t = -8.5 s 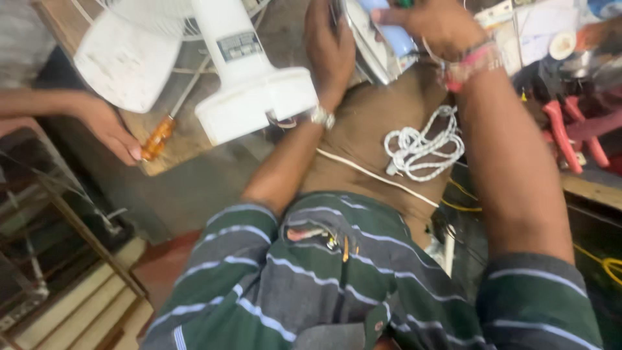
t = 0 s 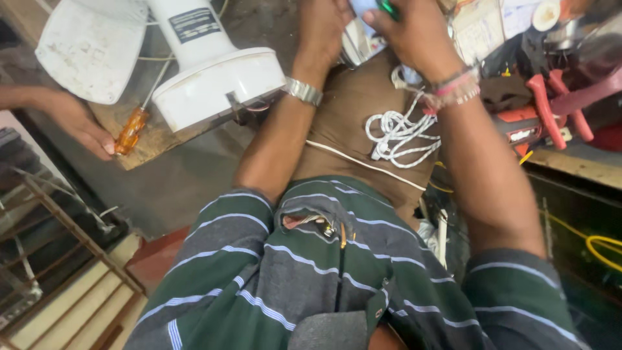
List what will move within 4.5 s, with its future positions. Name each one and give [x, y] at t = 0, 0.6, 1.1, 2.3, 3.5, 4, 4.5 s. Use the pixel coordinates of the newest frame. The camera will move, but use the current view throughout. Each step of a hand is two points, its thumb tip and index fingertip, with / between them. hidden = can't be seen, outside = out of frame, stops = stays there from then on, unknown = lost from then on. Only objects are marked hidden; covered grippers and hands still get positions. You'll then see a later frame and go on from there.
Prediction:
blue and white electric iron: [363, 24] [397, 14] [403, 17] [416, 30] [357, 37] [372, 47] [340, 33]
green-handled screwdriver: [388, 8] [462, 13] [464, 8] outside [458, 38] [452, 101] [386, 78]
light blue iron rear cover: [412, 74] [412, 74] [412, 74] [412, 74] [412, 74] [412, 74] [399, 65]
white braided power cord with plug: [401, 136] [401, 136] [401, 136] [401, 136] [401, 136] [401, 136] [426, 125]
right hand: [373, 19]/[383, 7] [422, 19]/[433, 3] [431, 9]/[440, 5] [449, 5]/[463, 11] [436, 37]/[446, 31] [439, 93]/[452, 80] [373, 76]/[391, 48]

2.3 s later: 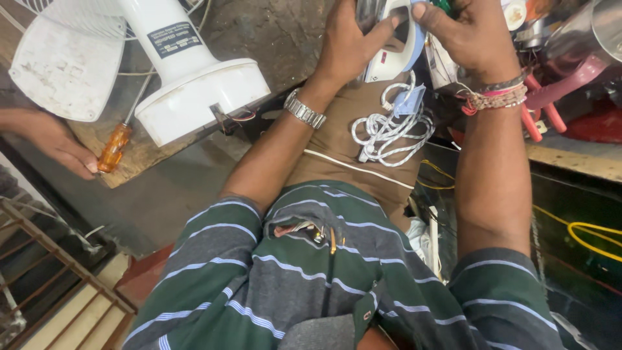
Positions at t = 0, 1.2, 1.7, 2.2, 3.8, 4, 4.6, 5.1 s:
blue and white electric iron: [391, 37] [336, 44] [349, 54] [318, 41] [335, 30] [323, 35] [326, 35] [334, 37]
green-handled screwdriver: [440, 6] [431, 43] [430, 103] [366, 84] [409, 109] [416, 106] [357, 56] hidden
light blue iron rear cover: [408, 101] [408, 101] [408, 101] [361, 55] [357, 36] [344, 43] [344, 34] [357, 30]
white braided power cord with plug: [391, 136] [391, 136] [391, 136] [406, 127] [382, 146] [380, 143] [405, 118] [410, 116]
left hand: [393, 21]/outside [300, 9]/[285, 13] [354, 63]/[336, 36] [320, 41]/[313, 32] [362, 55]/[368, 33] [353, 54]/[339, 20] [332, 46]/[323, 21] [344, 63]/[331, 12]
right hand: [420, 12]/[433, 17] [410, 43]/[419, 36] [417, 96]/[428, 83] [353, 82]/[368, 54] [389, 90]/[402, 89] [398, 92]/[406, 86] [333, 48]/[371, 28] [347, 35]/[375, 21]

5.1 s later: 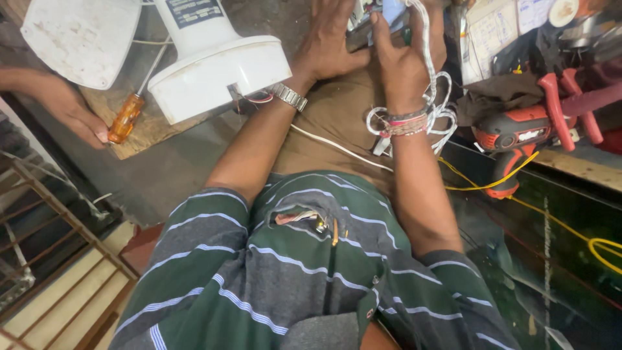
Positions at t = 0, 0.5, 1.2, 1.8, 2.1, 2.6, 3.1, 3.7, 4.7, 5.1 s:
blue and white electric iron: [362, 17] [356, 14] [351, 13] [351, 11] [353, 11] [351, 10] [355, 11] [352, 11] [353, 9] [372, 21]
green-handled screwdriver: hidden hidden [374, 24] [373, 23] [372, 23] [387, 17] [400, 11] [405, 8] [396, 9] [436, 56]
light blue iron rear cover: [391, 12] [371, 11] [367, 8] [367, 7] [367, 8] [365, 9] [369, 10] [366, 10] [364, 8] [398, 31]
white braided power cord with plug: [433, 112] [433, 109] [430, 112] [431, 112] [433, 110] [400, 128] stops
left hand: [368, 47]/outside [362, 26]/outside [357, 23]/outside [357, 23]/outside [356, 20]/outside [362, 20]/outside [368, 22]/outside [373, 22]/outside [366, 21]/outside [396, 28]/[377, 10]
right hand: [376, 16]/[409, 3] [358, 21]/outside [355, 19]/outside [357, 19]/[381, 1] [355, 16]/[382, 3] [372, 15]/[384, 8] [378, 10]/[384, 6] [383, 4]/[399, 4] [378, 4]/outside [405, 54]/[424, 26]

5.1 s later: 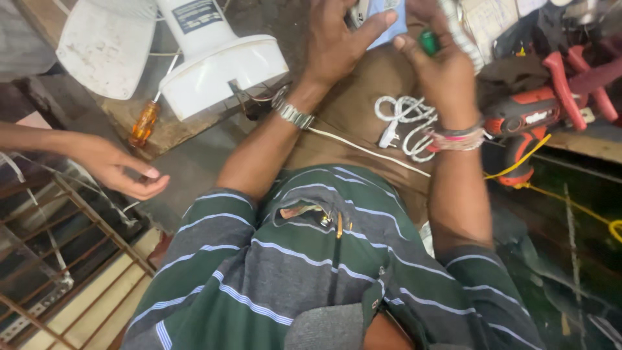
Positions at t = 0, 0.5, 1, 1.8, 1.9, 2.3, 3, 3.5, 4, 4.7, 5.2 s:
blue and white electric iron: [362, 15] [382, 20] [374, 15] [390, 6] [388, 8] [381, 3] [378, 4] [382, 4] [392, 0] outside outside
green-handled screwdriver: [429, 43] [433, 37] [419, 32] [555, 32] [515, 4] outside outside outside outside outside outside
light blue iron rear cover: [385, 21] [394, 15] [384, 8] outside outside outside outside outside outside outside outside
left hand: [386, 19]/[365, 4] [385, 13]/outside [375, 1]/outside outside [385, 0]/outside outside outside outside outside outside outside
right hand: [396, 44]/[414, 14] [385, 48]/outside [374, 34]/outside [493, 34]/outside [477, 13]/outside outside [472, 29]/outside outside outside outside outside

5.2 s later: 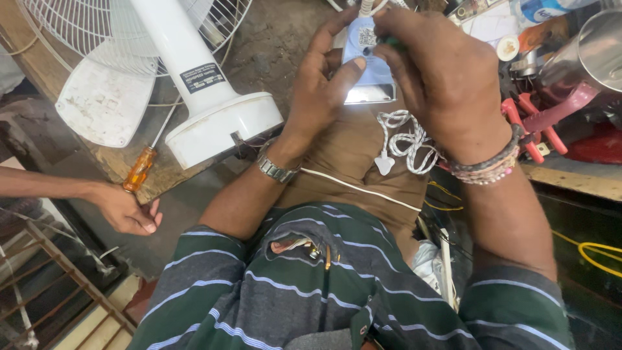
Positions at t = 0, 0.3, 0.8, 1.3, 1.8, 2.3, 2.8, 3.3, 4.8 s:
blue and white electric iron: [363, 66] [364, 66] [363, 67] [364, 68] [361, 69] [362, 67] [349, 63] [310, 41] [309, 37]
green-handled screwdriver: [387, 45] [376, 49] hidden hidden hidden hidden hidden hidden [350, 69]
light blue iron rear cover: [367, 56] [366, 57] [366, 58] [367, 57] [362, 56] [360, 54] [363, 68] [345, 56] [330, 44]
left hand: [358, 64]/[350, 8] [359, 66]/[351, 10] [359, 69]/[352, 14] [358, 68]/[353, 13] [359, 69]/[353, 15] [359, 68]/[353, 12] [360, 81]/[328, 31] [345, 75]/[315, 39] [332, 58]/[298, 18]
right hand: [384, 54]/[387, 27] [402, 59]/[400, 32] [386, 52]/[399, 25] [392, 65]/[404, 51] [393, 55]/[407, 45] [395, 55]/[399, 40] [397, 82]/[400, 60] [369, 100]/[359, 73] [347, 60]/[346, 57]

